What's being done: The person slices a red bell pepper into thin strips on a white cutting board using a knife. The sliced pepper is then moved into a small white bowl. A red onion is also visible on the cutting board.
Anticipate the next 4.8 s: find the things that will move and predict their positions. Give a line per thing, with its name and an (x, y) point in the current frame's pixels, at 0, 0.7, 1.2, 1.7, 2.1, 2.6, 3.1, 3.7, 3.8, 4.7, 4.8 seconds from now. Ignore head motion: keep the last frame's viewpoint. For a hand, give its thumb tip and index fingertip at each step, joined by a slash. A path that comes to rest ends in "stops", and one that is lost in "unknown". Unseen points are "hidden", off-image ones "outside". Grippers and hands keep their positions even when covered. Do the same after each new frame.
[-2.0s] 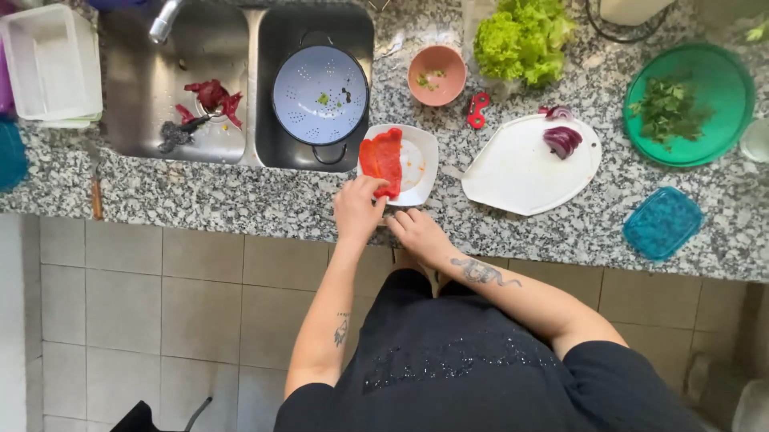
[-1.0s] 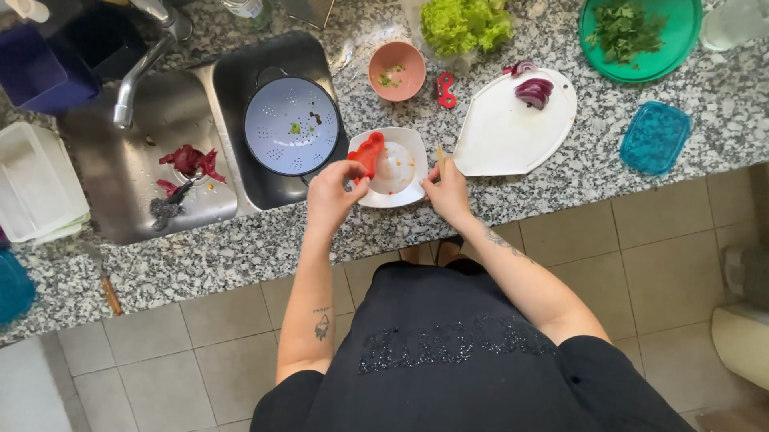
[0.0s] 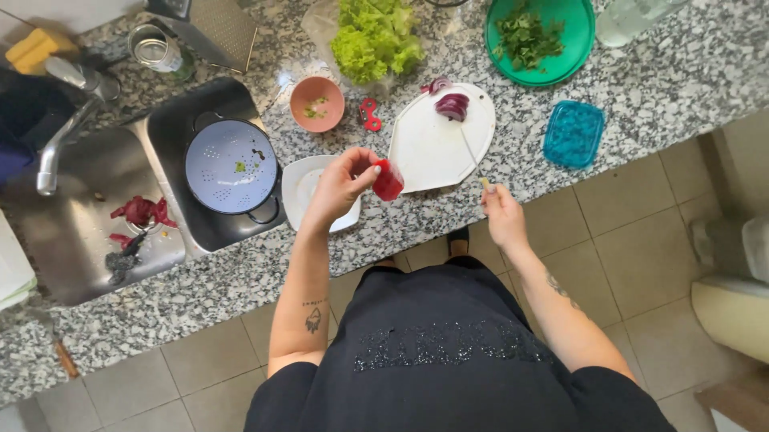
large red bell pepper piece: (386, 180) (435, 149) (442, 153) (431, 156) (425, 152) (439, 154) (437, 153) (358, 173) (325, 180) (325, 198) (325, 198)
knife with pale handle: (475, 162) (506, 130) (497, 133) (457, 149) (449, 151) (488, 147) (510, 148) (498, 150) (498, 147) (520, 142) (521, 143)
left hand: (383, 171)/(380, 162) (479, 159)/(479, 153) (428, 166)/(426, 155) (450, 168)/(438, 154) (450, 171)/(436, 156) (453, 170)/(438, 156) (483, 167)/(479, 164) (361, 180)/(357, 176) (340, 192)/(338, 190) (436, 139)/(433, 128) (442, 144)/(441, 141)
right hand: (492, 184)/(483, 202) (522, 148)/(520, 144) (520, 145)/(509, 133) (483, 157)/(458, 147) (475, 159)/(449, 148) (526, 153)/(498, 146) (550, 154)/(523, 147) (535, 153)/(508, 150) (534, 152)/(509, 148) (541, 157)/(531, 146) (542, 157)/(532, 147)

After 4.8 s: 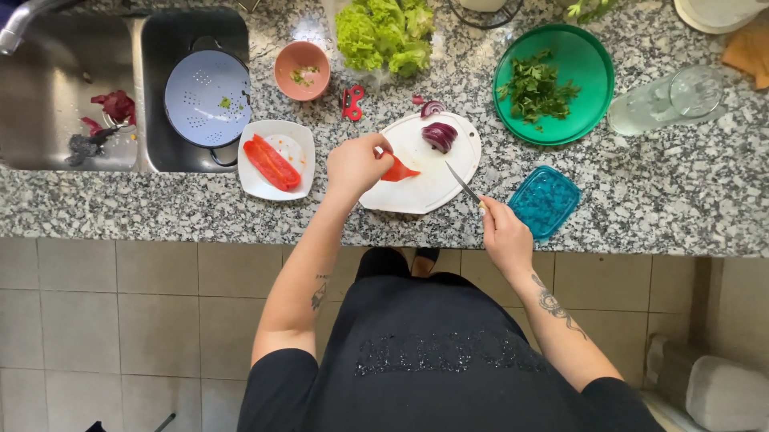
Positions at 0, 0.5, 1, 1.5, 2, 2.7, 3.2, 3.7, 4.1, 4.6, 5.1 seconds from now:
narrow red bell pepper wedge: (396, 169) (400, 174) (396, 176) (387, 167) (389, 165) (392, 165) (412, 174) (411, 170) (408, 168) (411, 171) (412, 174)
knife with pale handle: (469, 190) (454, 194) (404, 185) (390, 177) (394, 181) (419, 194) (442, 189) (418, 172) (415, 169) (420, 176) (425, 178)
left hand: (387, 158)/(389, 155) (382, 183)/(378, 184) (377, 184)/(372, 183) (375, 180)/(371, 181) (384, 188)/(388, 182) (379, 183)/(383, 179) (407, 185)/(412, 177) (411, 181)/(409, 167) stops
right hand: (482, 212)/(477, 198) (467, 213)/(459, 199) (433, 213)/(410, 192) (419, 203)/(393, 180) (423, 210)/(398, 184) (452, 221)/(426, 200) (461, 216)/(447, 193) (436, 202)/(419, 175) (435, 203)/(416, 173) (445, 210)/(423, 181) (450, 209)/(431, 187)

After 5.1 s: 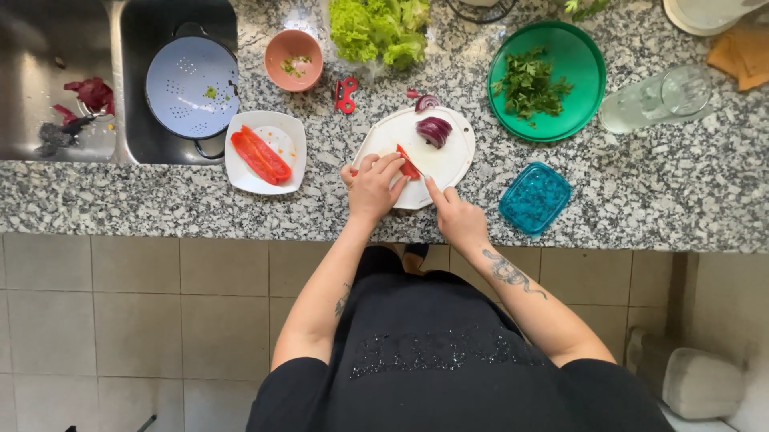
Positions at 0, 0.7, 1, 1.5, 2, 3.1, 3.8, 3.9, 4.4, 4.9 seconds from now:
knife with pale handle: (421, 172) (403, 162) (407, 165) (426, 188) (412, 171) (419, 174) (404, 167) (416, 180) (421, 183) (411, 178)
left hand: (404, 176)/(403, 162) (403, 177)/(399, 165) (404, 176)/(400, 164) (404, 177)/(400, 165) (403, 178)/(402, 169) (402, 178)/(401, 169) (402, 177)/(399, 172) (401, 177)/(400, 173) stops
right hand: (445, 204)/(426, 180) (424, 192)/(407, 168) (430, 198)/(412, 171) (452, 221)/(432, 196) (439, 200)/(418, 178) (445, 203)/(424, 180) (430, 201)/(408, 175) (442, 210)/(421, 186) (447, 213)/(428, 190) (436, 209)/(414, 185)

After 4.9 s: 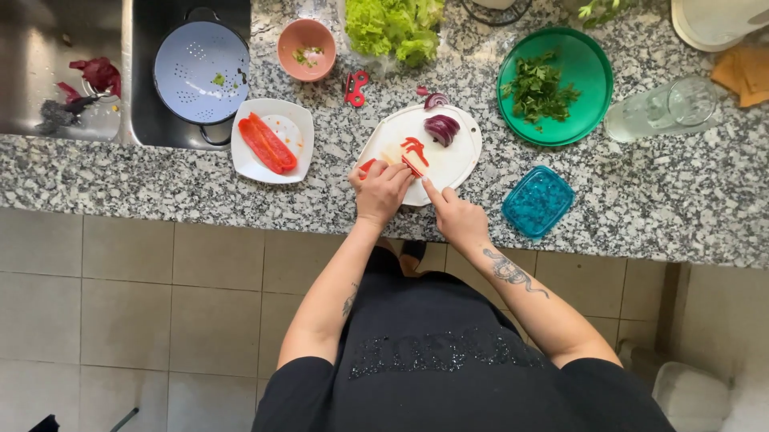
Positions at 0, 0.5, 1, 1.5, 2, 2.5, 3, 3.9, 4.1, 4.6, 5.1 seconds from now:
narrow red bell pepper wedge: (412, 164) (415, 173) (417, 170) (415, 165) (416, 162) (412, 162) (411, 160) (410, 162) (379, 172) (389, 163) (411, 161)
knife with pale handle: (419, 174) (432, 186) (433, 170) (422, 172) (427, 177) (433, 169) (417, 169) (429, 161) (422, 176) (430, 168) (418, 164)
left hand: (411, 175)/(411, 173) (412, 174)/(409, 174) (418, 181)/(419, 179) (415, 173)/(414, 171) (414, 170)/(412, 171) (412, 170)/(410, 168) (410, 168)/(409, 169) (405, 172)/(407, 168) (371, 166)/(375, 163) (396, 172)/(391, 168) (409, 171)/(408, 162)
right hand: (442, 206)/(422, 181) (458, 220)/(438, 194) (454, 203)/(439, 177) (444, 204)/(425, 179) (449, 210)/(431, 185) (453, 199)/(436, 175) (438, 198)/(419, 174) (446, 191)/(429, 166) (445, 206)/(426, 183) (450, 201)/(435, 177) (439, 194)/(420, 170)

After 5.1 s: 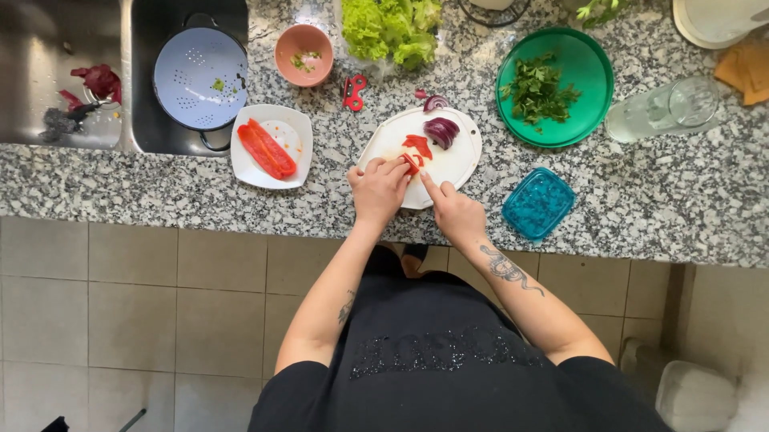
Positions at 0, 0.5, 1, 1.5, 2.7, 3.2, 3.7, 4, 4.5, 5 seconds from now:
right hand: (440, 198)/(420, 174) (440, 201)/(421, 176) (437, 199)/(418, 176) (439, 201)/(420, 178) (446, 211)/(428, 189) (433, 198)/(413, 176) (446, 211)/(428, 189) (435, 202)/(417, 178) (427, 197)/(409, 174) (439, 196)/(422, 174)

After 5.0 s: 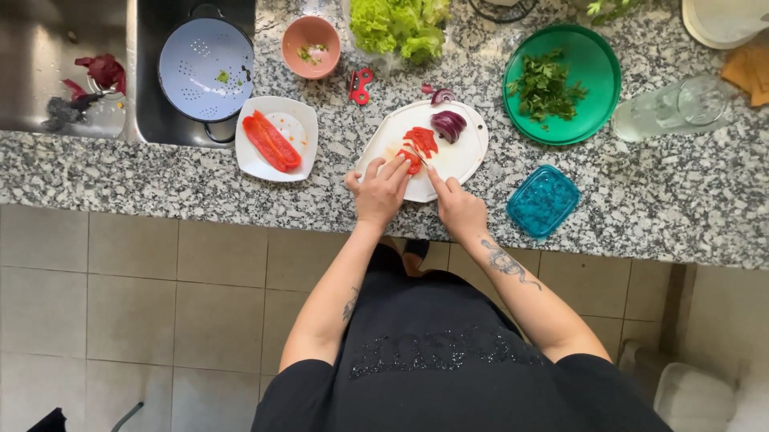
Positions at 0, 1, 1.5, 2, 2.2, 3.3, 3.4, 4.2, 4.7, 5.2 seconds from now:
left hand: (406, 174)/(408, 164) (400, 180)/(407, 166) (396, 182)/(407, 166) (396, 185)/(407, 167) (396, 184)/(407, 167) (396, 187)/(408, 168) (396, 186)/(406, 169) (394, 189)/(405, 171) stops

